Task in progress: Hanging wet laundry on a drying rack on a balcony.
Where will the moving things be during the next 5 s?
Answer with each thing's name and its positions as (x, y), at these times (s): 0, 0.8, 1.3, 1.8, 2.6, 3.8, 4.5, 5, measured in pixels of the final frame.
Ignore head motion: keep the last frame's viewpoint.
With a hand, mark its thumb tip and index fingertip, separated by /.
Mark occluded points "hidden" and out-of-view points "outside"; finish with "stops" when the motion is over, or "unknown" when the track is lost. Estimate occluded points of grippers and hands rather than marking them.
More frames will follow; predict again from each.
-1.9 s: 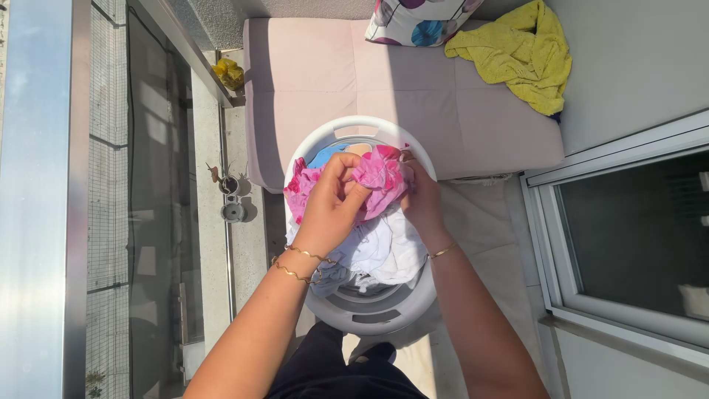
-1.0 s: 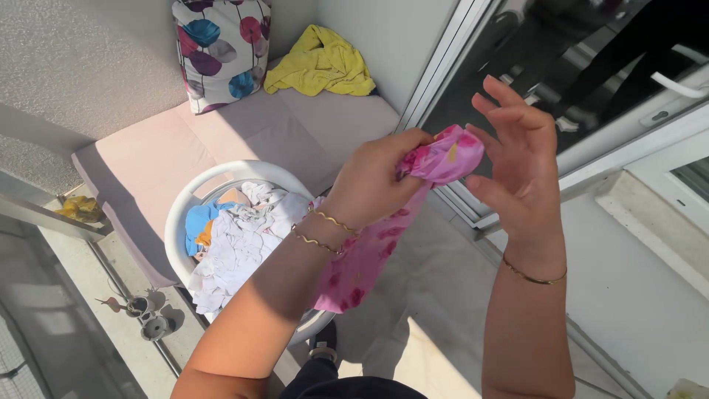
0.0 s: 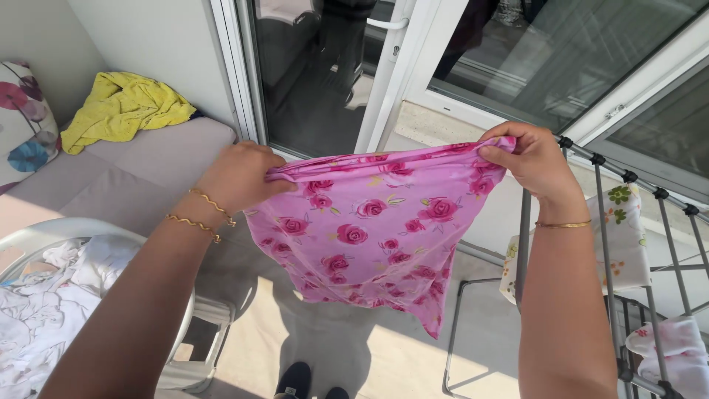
pink rose and rainbow print cloth: (366, 222) (357, 199) (338, 174) (321, 281) (335, 147) outside outside outside
left hand: (295, 194)/(288, 173) (234, 175)/(218, 160) (228, 109)/(251, 87) (225, 217)/(234, 218) (210, 49)/(212, 36) outside outside unknown
right hand: (483, 149)/(481, 139) (460, 192)/(467, 195) (459, 179)/(460, 170) (436, 275)/(437, 276) (498, 175)/(507, 165) outside outside outside

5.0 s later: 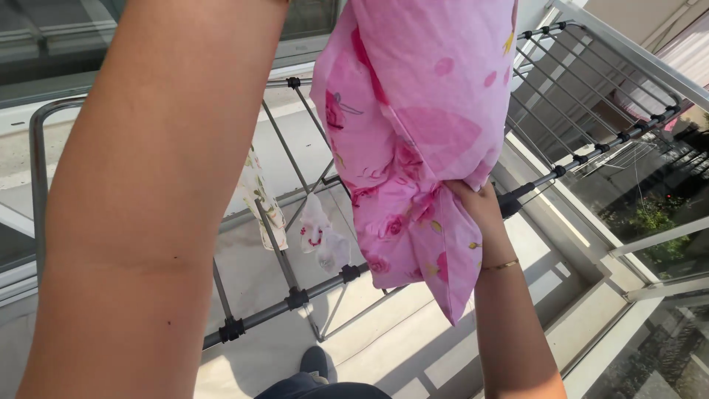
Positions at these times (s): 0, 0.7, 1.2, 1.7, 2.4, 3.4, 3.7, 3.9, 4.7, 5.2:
pink rose and rainbow print cloth: (415, 144) (341, 98) (370, 114) (374, 137) (319, 90) (324, 161) (316, 173) (304, 181) hidden hidden
right hand: (446, 180)/(446, 168) (341, 186)/(339, 169) (412, 77)/(429, 28) (403, 126)/(409, 121) (365, 103)/(347, 102) (348, 182)/(348, 177) (351, 194)/(347, 191) (348, 192)/(348, 193) outside outside

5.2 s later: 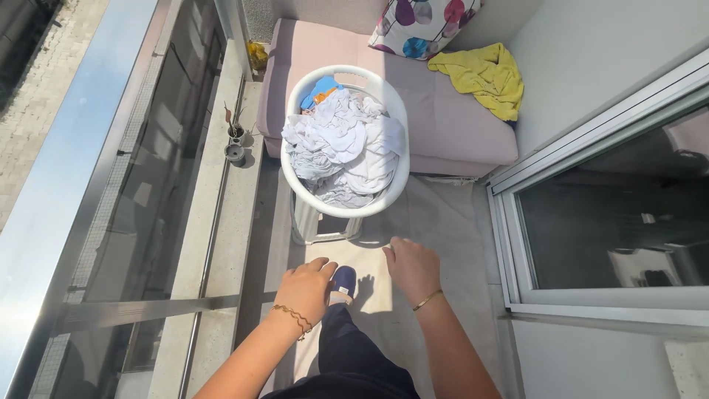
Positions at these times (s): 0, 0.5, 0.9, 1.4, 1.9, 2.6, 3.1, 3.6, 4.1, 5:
plain white undershirt: (329, 120) (329, 120) (318, 136) (339, 86) (382, 65) (433, 156) (460, 192) (500, 207) (481, 197) (357, 269)
left hand: (328, 284)/(332, 264) (304, 150)/(300, 136) (307, 143)/(304, 141) (303, 71)/(306, 77) (319, 45)/(318, 27) (426, 104)/(439, 108) (468, 173)/(485, 161) (445, 152)/(458, 145) (435, 148)/(441, 147) (364, 191)/(361, 200)
right hand: (385, 247)/(396, 251) (323, 136)/(322, 120) (331, 138)/(332, 129) (373, 90)/(377, 74) (465, 73)/(461, 62) (494, 171)/(491, 159) (489, 197)/(492, 194) (540, 220)/(565, 212) (565, 236)/(567, 237) (449, 339)/(440, 332)

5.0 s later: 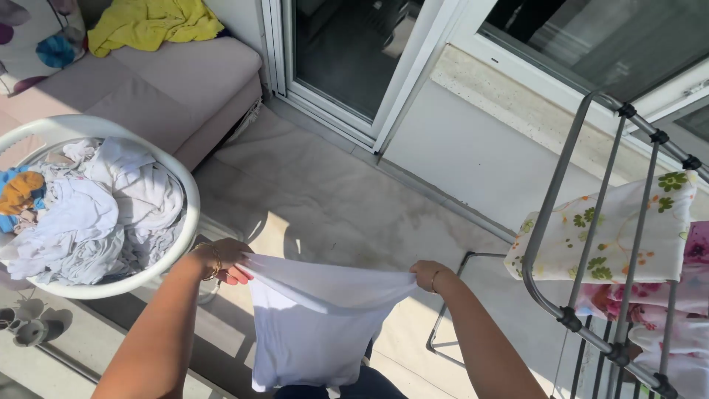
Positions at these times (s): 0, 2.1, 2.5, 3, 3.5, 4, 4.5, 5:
plain white undershirt: (316, 316) outside (659, 181) (606, 137) (576, 179) (598, 163) stops
right hand: (422, 262)/(412, 264) outside outside (625, 223)/(612, 218) (556, 223)/(553, 214) (544, 158)/(547, 125) (282, 213)/(267, 198) (176, 234)/(168, 225)

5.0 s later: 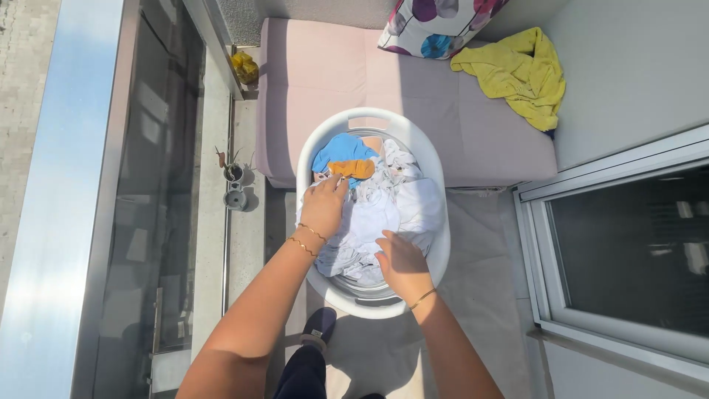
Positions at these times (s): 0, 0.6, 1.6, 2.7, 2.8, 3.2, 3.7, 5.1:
orange sock: (352, 170) (389, 181) outside outside outside outside outside outside
white camisole with small logo: (368, 219) (368, 219) (368, 219) (368, 219) (368, 219) (368, 219) (368, 219) (354, 223)
left hand: (337, 203)/(345, 183) (393, 171)/(391, 166) outside outside outside outside outside (328, 277)/(327, 254)
right hand: (377, 256)/(379, 243) (391, 229)/(413, 202) outside outside outside outside outside (376, 224)/(374, 214)

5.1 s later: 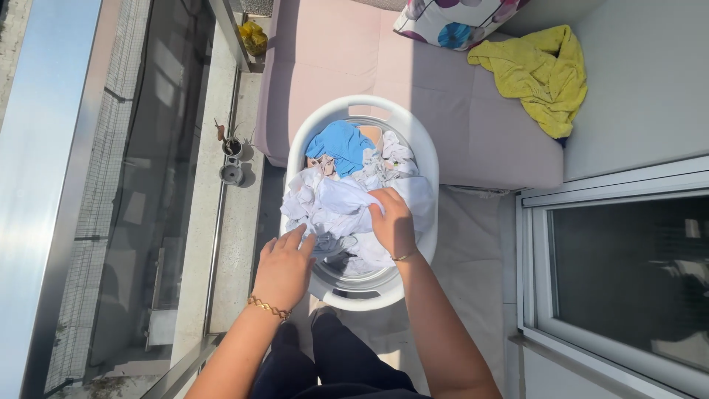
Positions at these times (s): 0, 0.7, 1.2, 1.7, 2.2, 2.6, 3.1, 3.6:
white camisole with small logo: (346, 206) outside outside outside outside outside outside outside
left hand: (311, 261)/(312, 237) (532, 353)/(556, 327) outside outside outside outside (698, 366)/(690, 359) (665, 307)/(659, 314)
right hand: (370, 208)/(368, 196) (560, 392)/(602, 369) outside outside outside outside outside outside

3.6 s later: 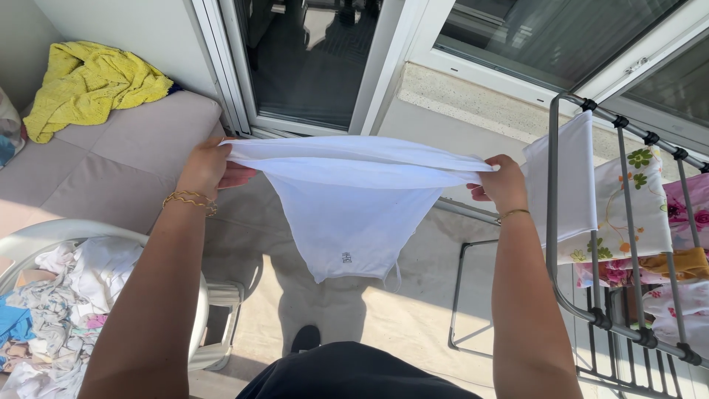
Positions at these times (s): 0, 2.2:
white camisole with small logo: (352, 199) outside
right hand: (474, 169)/(479, 160) outside

